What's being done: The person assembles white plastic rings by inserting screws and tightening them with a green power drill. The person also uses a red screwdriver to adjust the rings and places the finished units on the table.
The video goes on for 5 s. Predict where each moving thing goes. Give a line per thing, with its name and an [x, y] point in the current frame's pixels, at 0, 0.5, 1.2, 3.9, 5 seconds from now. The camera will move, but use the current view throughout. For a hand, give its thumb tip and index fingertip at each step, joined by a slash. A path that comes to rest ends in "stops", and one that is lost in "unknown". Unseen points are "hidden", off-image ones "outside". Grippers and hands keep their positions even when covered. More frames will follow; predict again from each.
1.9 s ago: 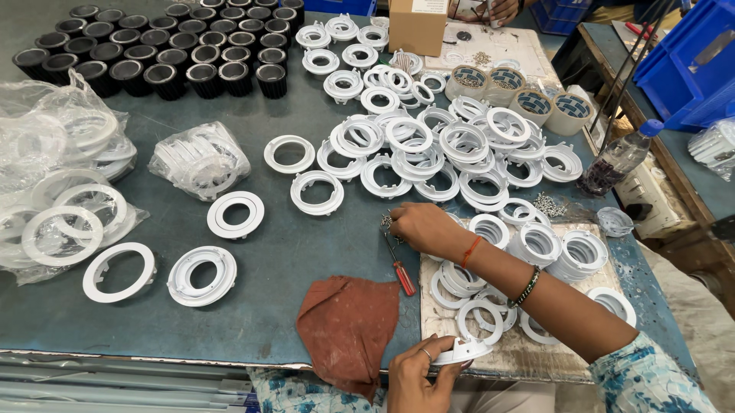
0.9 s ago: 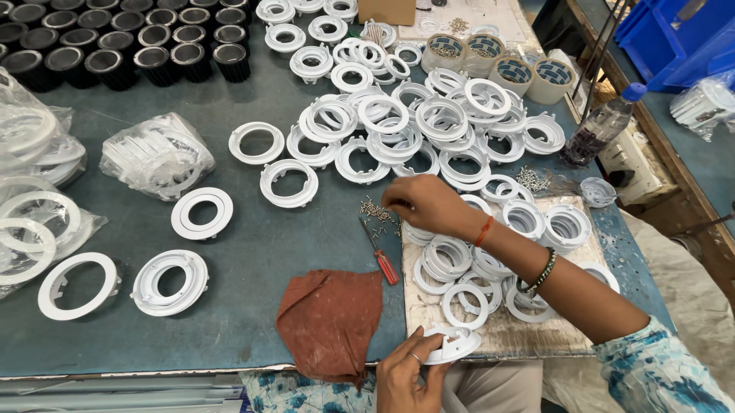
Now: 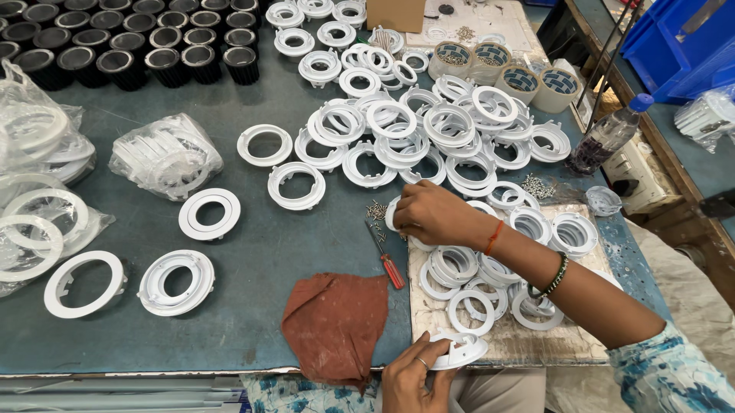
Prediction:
white plastic ring assembly: [458, 350] [460, 350] [459, 349] hidden [428, 345]
green power drill: [720, 204] hidden hidden outside outside
thin white plastic ring: [401, 213] hidden hidden [412, 199] [412, 199]
small metal screw: hidden hidden hidden [668, 255] outside
right hand: [403, 238]/[403, 231] [406, 219]/[401, 216] [392, 229]/[390, 227] [664, 260]/[671, 243] [734, 245]/outside

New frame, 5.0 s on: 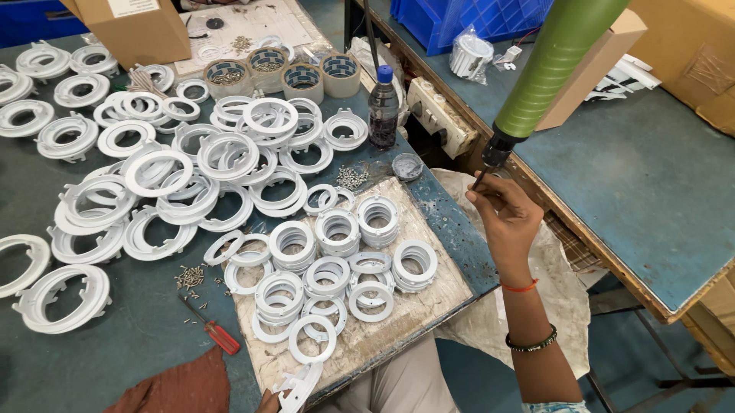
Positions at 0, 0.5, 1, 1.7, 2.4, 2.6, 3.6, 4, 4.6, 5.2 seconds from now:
white plastic ring assembly: [301, 387] [338, 381] [341, 380] [336, 387] [333, 379] [331, 378] [327, 381] [326, 381] [326, 380] [316, 376]
green power drill: [551, 63] [532, 67] [526, 76] [496, 201] [398, 341] [395, 342] [368, 358] [397, 345] [390, 337] [439, 275]
small metal screw: [472, 190] [451, 192] [442, 200] [409, 302] [311, 385] [309, 384] [289, 395] [307, 388] [302, 386] hidden
left hand: [315, 389]/[306, 371] [332, 387]/[323, 368] [332, 390]/[325, 370] [333, 407]/[321, 383] [330, 401]/[319, 376] [331, 400]/[318, 373] [322, 404]/[315, 377] [321, 403]/[311, 375] [321, 399]/[311, 375] [310, 394]/[303, 369]
right hand: [469, 194]/[478, 174] [451, 196]/[460, 175] [522, 159]/[498, 130] [533, 126]/[512, 139] [468, 287]/[448, 307] [468, 290]/[449, 313] [439, 322]/[413, 319] [484, 334]/[431, 310] [480, 321]/[427, 299] [479, 273]/[450, 235]

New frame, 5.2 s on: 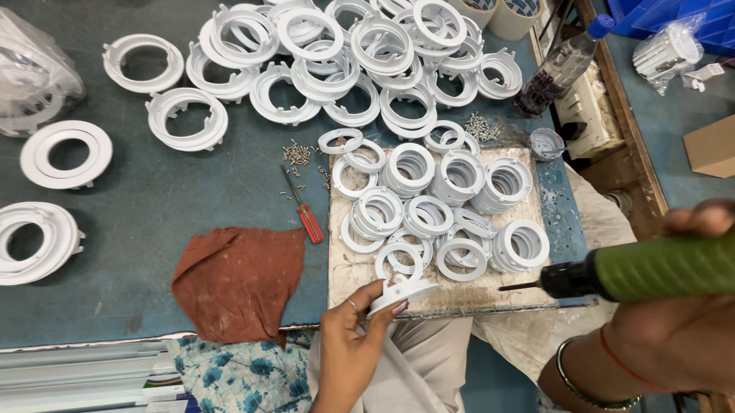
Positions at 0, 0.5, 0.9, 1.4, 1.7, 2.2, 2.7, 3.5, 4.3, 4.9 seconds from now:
white plastic ring assembly: [403, 296] [392, 297] [392, 300] [406, 306] [414, 308] [413, 302] [411, 299] [405, 294] [410, 301] [414, 309]
green power drill: [660, 270] [694, 139] stops
left hand: [393, 308]/[391, 284] [370, 301]/[376, 277] [368, 301]/[376, 279] [388, 322]/[389, 291] [392, 329]/[401, 298] [394, 309]/[395, 281] [388, 307]/[386, 278] [385, 305]/[388, 282] [390, 318]/[375, 285] [407, 328]/[403, 304]
right hand: [721, 291]/[685, 234] [464, 302]/[479, 259] [422, 308]/[420, 274] [455, 292]/[456, 260] [481, 309]/[479, 277] [462, 313]/[455, 276] [435, 320]/[431, 281] [437, 308]/[425, 287] [438, 316]/[436, 292] [438, 324]/[433, 295]

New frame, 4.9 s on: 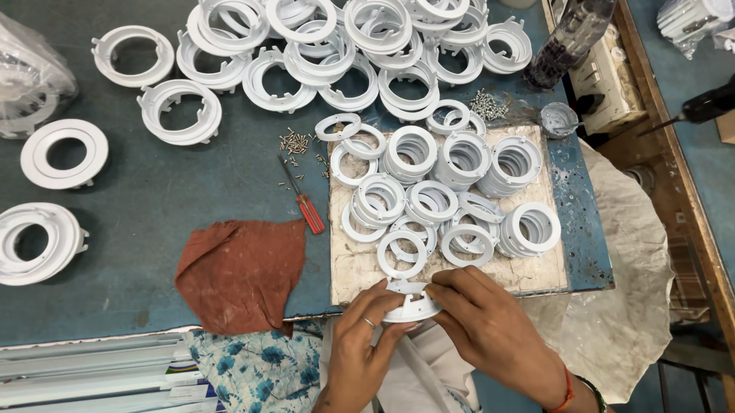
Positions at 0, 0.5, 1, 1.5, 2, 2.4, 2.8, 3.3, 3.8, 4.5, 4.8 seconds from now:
white plastic ring assembly: [411, 304] [406, 304] [404, 304] [404, 305] [403, 307] [400, 305] [398, 301] [397, 299] [382, 293] [373, 291] [374, 290]
green power drill: [712, 103] [712, 103] [712, 103] [712, 103] [712, 103] [712, 103] [712, 103] [712, 103] outside outside outside
small metal screw: hidden hidden hidden hidden hidden hidden [347, 180] [488, 169] [600, 161] [655, 254] [633, 265]
left hand: [406, 322]/[400, 298] [402, 324]/[400, 302] [403, 324]/[400, 303] [401, 332]/[398, 307] [397, 332]/[397, 312] [398, 326]/[394, 308] [395, 320]/[396, 301] [390, 312]/[386, 294] [371, 301]/[371, 286] [365, 295]/[365, 281] [366, 296]/[366, 282]
right hand: [437, 319]/[430, 290] [430, 319]/[423, 289] [424, 322]/[423, 294] [415, 244]/[399, 227] [296, 179]/[292, 174] [295, 179]/[299, 174] [368, 198]/[356, 178] [593, 190]/[605, 172] [593, 166]/[604, 143] [658, 260]/[668, 239] [635, 272]/[637, 253]

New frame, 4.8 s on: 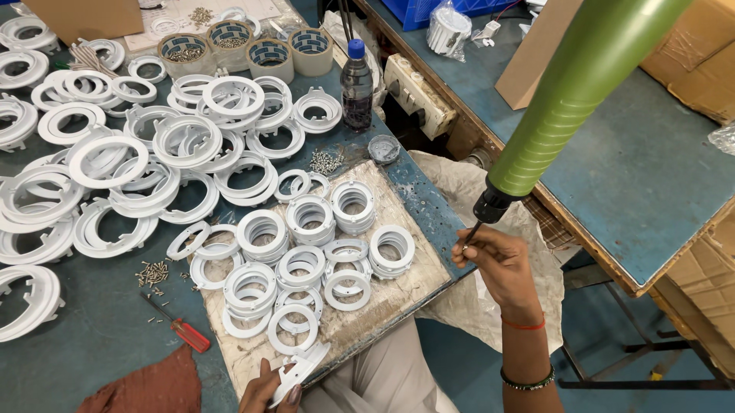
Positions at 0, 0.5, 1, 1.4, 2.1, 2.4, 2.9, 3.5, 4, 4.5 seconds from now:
green power drill: [568, 92] [550, 82] [546, 68] [503, 78] [475, 83] [444, 139] stops
small metal screw: [464, 245] [454, 235] [454, 211] [413, 229] [366, 247] [344, 255] [302, 271] [154, 338] [242, 290] [207, 305]
left hand: [293, 382]/[287, 368] [292, 386]/[286, 373] [291, 386]/[287, 373] [293, 386]/[287, 372] [298, 393]/[287, 379] [299, 395]/[287, 380] [300, 399]/[294, 382] [295, 407]/[289, 387] stops
right hand: [468, 250]/[462, 235] [460, 237]/[453, 222] [462, 211]/[458, 200] [422, 228]/[414, 217] [391, 242]/[385, 215] [405, 232]/[395, 209] [315, 267]/[307, 252] [176, 336]/[153, 333] [245, 295]/[244, 280] [215, 308]/[202, 302]

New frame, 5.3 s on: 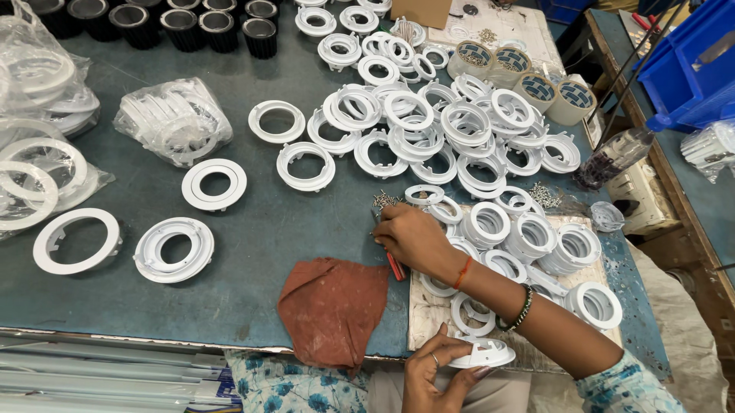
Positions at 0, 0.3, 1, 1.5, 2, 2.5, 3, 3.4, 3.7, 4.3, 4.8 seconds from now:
white plastic ring assembly: [482, 353] [486, 357] [456, 358] [439, 356] [438, 355] [457, 359] [492, 353] stops
green power drill: outside outside outside outside outside outside outside [716, 366] [704, 377] [694, 374] [696, 385]
small metal screw: hidden [390, 238] [652, 249] [680, 260] [671, 263] [677, 245] [618, 325] [554, 349] [531, 345] [519, 346] [518, 344]
left hand: [477, 371]/[476, 352] [481, 372]/[480, 354] [450, 365]/[449, 350] [434, 358]/[435, 343] [431, 357]/[433, 343] [449, 368]/[451, 352] [487, 371]/[489, 351] [491, 365]/[493, 347] stops
right hand: [381, 241]/[378, 236] [395, 243]/[396, 239] [651, 266]/[662, 250] [681, 267]/[686, 251] [679, 272]/[682, 256] outside outside outside outside outside outside

